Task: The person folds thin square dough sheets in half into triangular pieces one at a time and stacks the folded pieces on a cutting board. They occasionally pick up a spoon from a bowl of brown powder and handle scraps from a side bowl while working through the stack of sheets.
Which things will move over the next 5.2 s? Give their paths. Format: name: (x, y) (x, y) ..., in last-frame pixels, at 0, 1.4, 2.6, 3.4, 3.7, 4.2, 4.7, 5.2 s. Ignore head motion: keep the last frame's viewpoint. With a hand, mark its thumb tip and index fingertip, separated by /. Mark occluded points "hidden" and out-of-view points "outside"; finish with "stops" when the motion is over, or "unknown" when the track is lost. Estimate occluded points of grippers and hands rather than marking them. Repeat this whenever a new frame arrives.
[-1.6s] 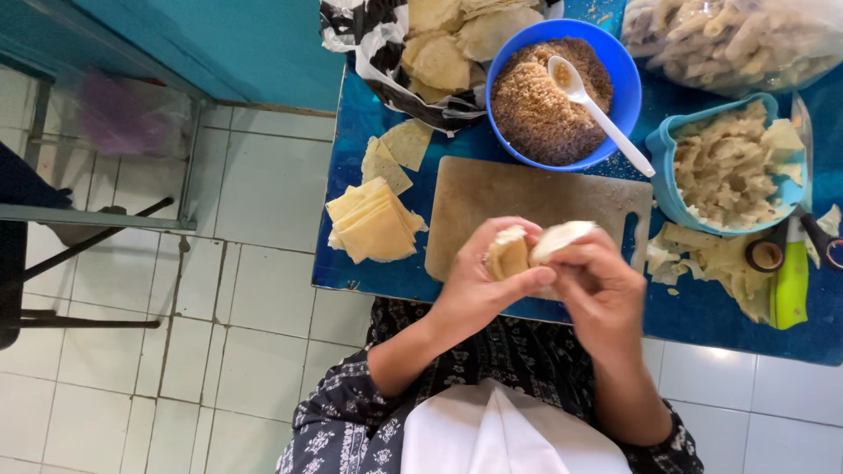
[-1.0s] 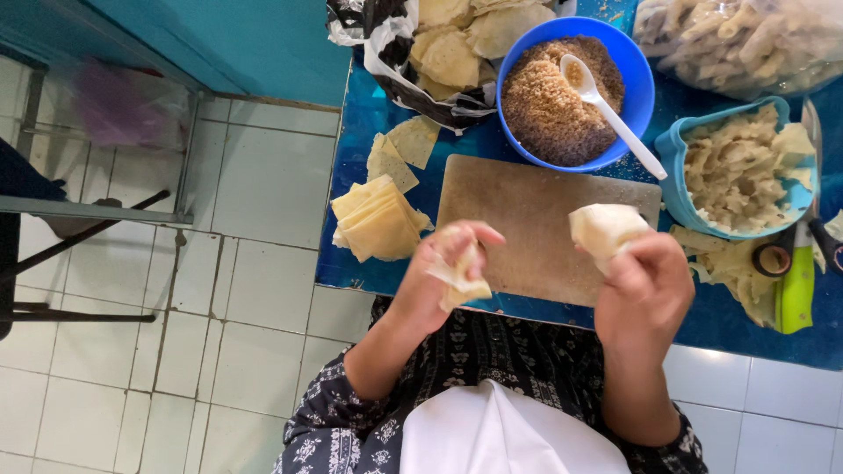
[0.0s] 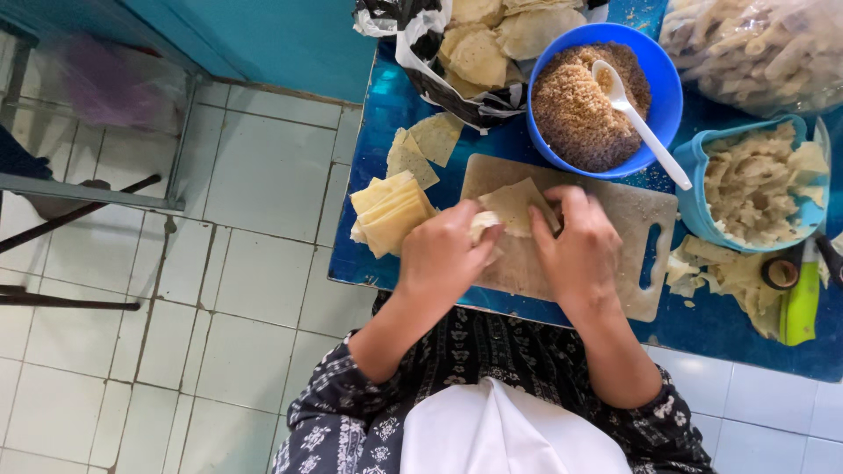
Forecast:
bunch of thin dough sheets: (485, 224) (491, 220) (485, 256) (479, 248) (482, 253) (446, 272) (475, 288) (474, 261)
thin dough sheet: hidden (517, 235) hidden hidden hidden (516, 211) stops
thin dough sheet: hidden hidden (521, 256) (518, 241) (522, 238) (562, 246) (521, 260) (511, 254)
left hand: (499, 225)/(480, 213) (505, 224)/(494, 204) (483, 241)/(510, 182) (508, 250)/(507, 230) (514, 254)/(506, 230) (445, 240)/(466, 239) (499, 270)/(510, 260) (494, 257)/(493, 230)
right hand: (535, 207)/(550, 198) (531, 225)/(542, 200) (546, 234)/(537, 236) (529, 256)/(532, 247) (535, 259)/(538, 248) (606, 243)/(595, 244) (577, 287)/(566, 271) (534, 263)/(537, 255)

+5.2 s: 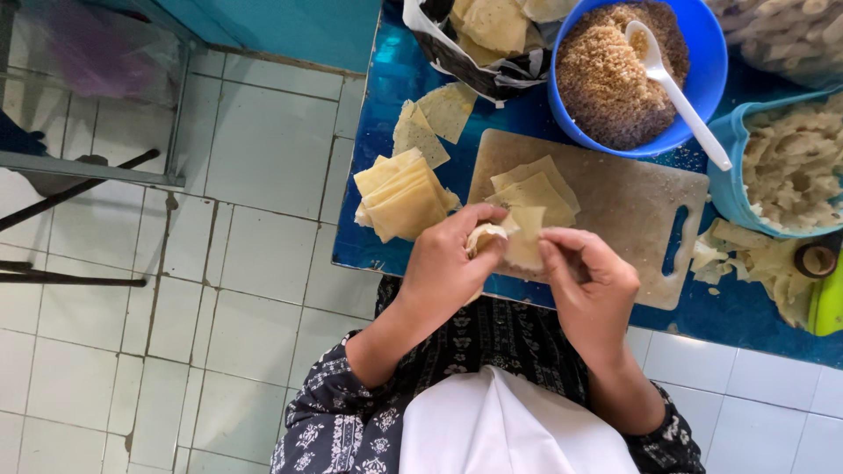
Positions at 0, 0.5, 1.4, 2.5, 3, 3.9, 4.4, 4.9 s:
bunch of thin dough sheets: (483, 242) (468, 236) (474, 248) (485, 304) (472, 295) (474, 308) (489, 217) (460, 264)
thin dough sheet: (524, 237) (518, 213) stops
thin dough sheet: hidden hidden (522, 266) (526, 303) (519, 313) (520, 300) (519, 220) (515, 213)
left hand: (505, 239)/(504, 210) (496, 234)/(486, 220) (505, 253)/(509, 238) (515, 312)/(515, 295) (500, 294)/(501, 287) (501, 296)/(508, 282) (499, 215)/(490, 202) (477, 249)/(487, 206)
right hand: (546, 245)/(549, 236) (546, 219)/(555, 217) (540, 253)/(545, 236) (525, 321)/(538, 306) (560, 297)/(553, 293) (548, 300)/(528, 271) (537, 207)/(541, 202) (519, 269)/(534, 270)

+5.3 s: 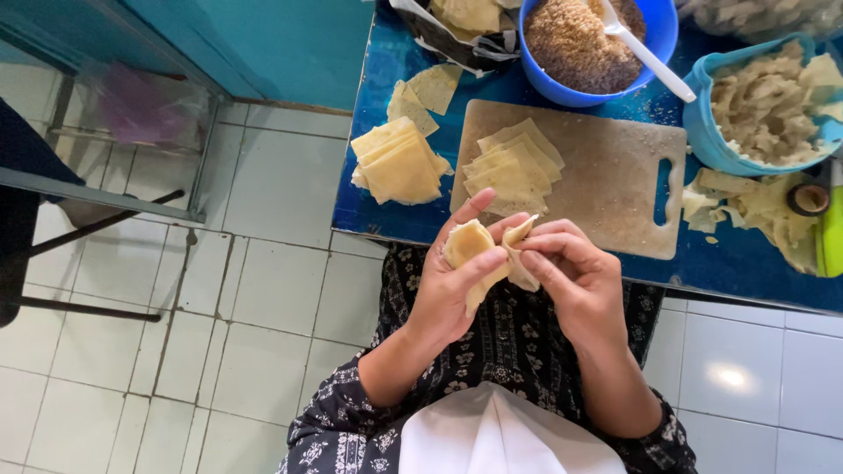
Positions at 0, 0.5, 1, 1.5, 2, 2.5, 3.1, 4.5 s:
bunch of thin dough sheets: (470, 257) (471, 246) (443, 256) (462, 259) (475, 210) (444, 240) (468, 262) (417, 134)
thin dough sheet: (520, 253) (521, 246) (549, 244) (505, 256) (505, 206) (500, 200) stops
thin dough sheet: hidden hidden hidden hidden hidden (487, 242) (505, 276) (500, 213)
left hand: (498, 253)/(489, 192) (504, 250)/(493, 203) (438, 228)/(451, 206) (490, 250)/(496, 236) (493, 206)/(486, 191) (474, 235)/(470, 199) (497, 268)/(500, 252) (455, 178)/(436, 142)
right hand: (528, 257)/(524, 250) (537, 251)/(534, 243) (590, 222)/(577, 215) (554, 261)/(548, 231) (528, 199)/(533, 196) (514, 245)/(501, 241) (518, 270)/(512, 231) (693, 200)/(694, 165)

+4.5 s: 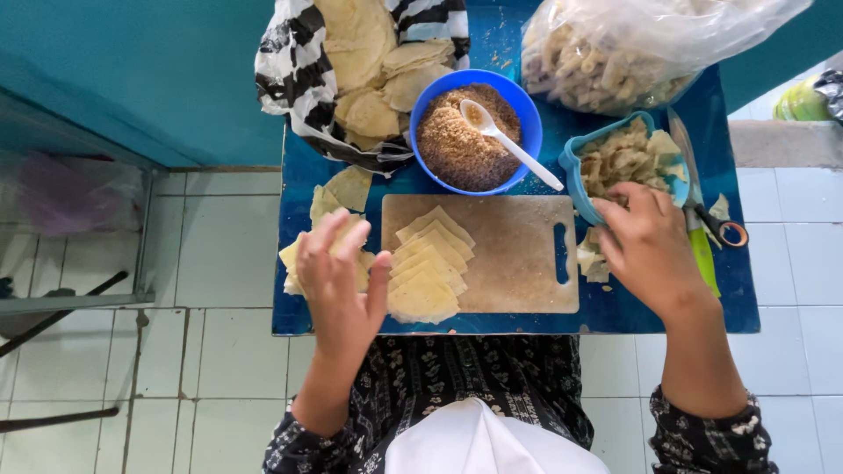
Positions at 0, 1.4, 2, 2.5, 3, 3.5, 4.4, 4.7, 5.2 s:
left hand: (388, 254)/(364, 227) (406, 285)/(394, 268) (402, 289)/(392, 274) (403, 289)/(392, 273) (417, 304)/(413, 290) (438, 299)/(426, 282) (443, 296)/(430, 276) (444, 292)/(431, 274) (443, 292)/(434, 265)
right hand: (601, 233)/(596, 204) (640, 206)/(644, 199) (678, 237)/(644, 218) (653, 228)/(639, 218) (599, 291)/(571, 268) (515, 279)/(469, 257) (507, 285)/(455, 268) (535, 255)/(482, 224) (518, 261)/(475, 222)

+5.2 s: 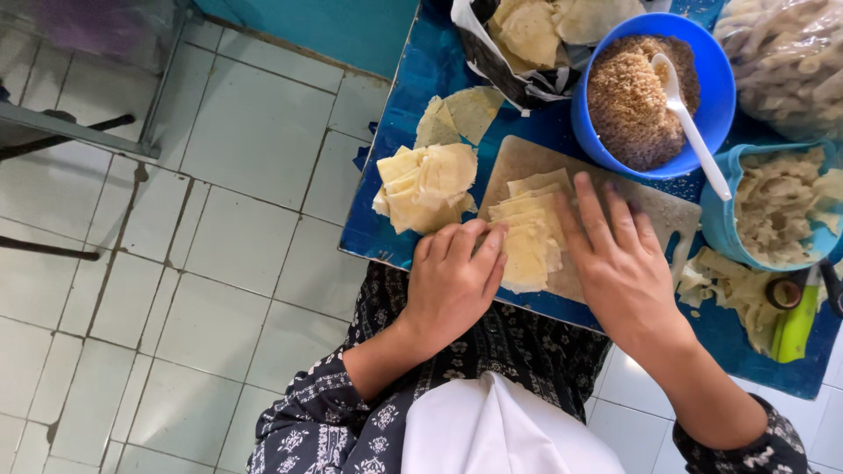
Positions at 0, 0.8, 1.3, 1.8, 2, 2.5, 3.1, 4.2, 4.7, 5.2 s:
left hand: (501, 255)/(504, 226) (499, 254)/(504, 219) (501, 224)/(514, 190) (506, 226)/(514, 191) (508, 224)/(517, 191) (510, 223)/(518, 191) (505, 222)/(513, 189) (473, 215)/(480, 186) (478, 217)/(487, 187) (482, 217)/(490, 189)
right hand: (586, 250)/(561, 194) (602, 248)/(565, 187) (580, 238)/(549, 177) (588, 248)/(552, 193) (593, 234)/(574, 179) (590, 229)/(571, 174) (598, 249)/(590, 207) (690, 320)/(704, 260) (706, 324)/(734, 266) (769, 322)/(780, 299)

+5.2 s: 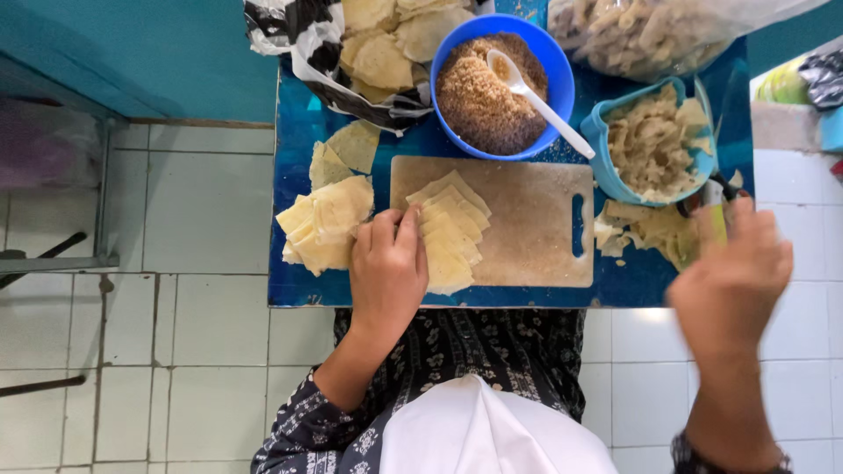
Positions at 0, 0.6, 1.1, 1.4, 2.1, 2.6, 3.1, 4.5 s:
thin dough sheet: (447, 270) (447, 270) (439, 269) (501, 258) (527, 246) stops
white plastic spoon: (539, 104) (539, 104) (539, 104) (539, 104) (533, 102) (570, 78) (566, 96) (572, 268)
left hand: (417, 232)/(415, 205) (413, 231)/(411, 203) (421, 240)/(413, 222) (414, 240)/(411, 232) (477, 255)/(484, 249) (493, 260)/(499, 240) (500, 255)/(491, 255) (500, 253)/(502, 232)
right hand: (708, 247)/(708, 223) (635, 216)/(648, 212) (479, 281)/(456, 255) (546, 271)/(514, 250) (558, 144)/(571, 123) (585, 69)/(570, 80) (602, 82)/(584, 93) (609, 287)/(598, 279)

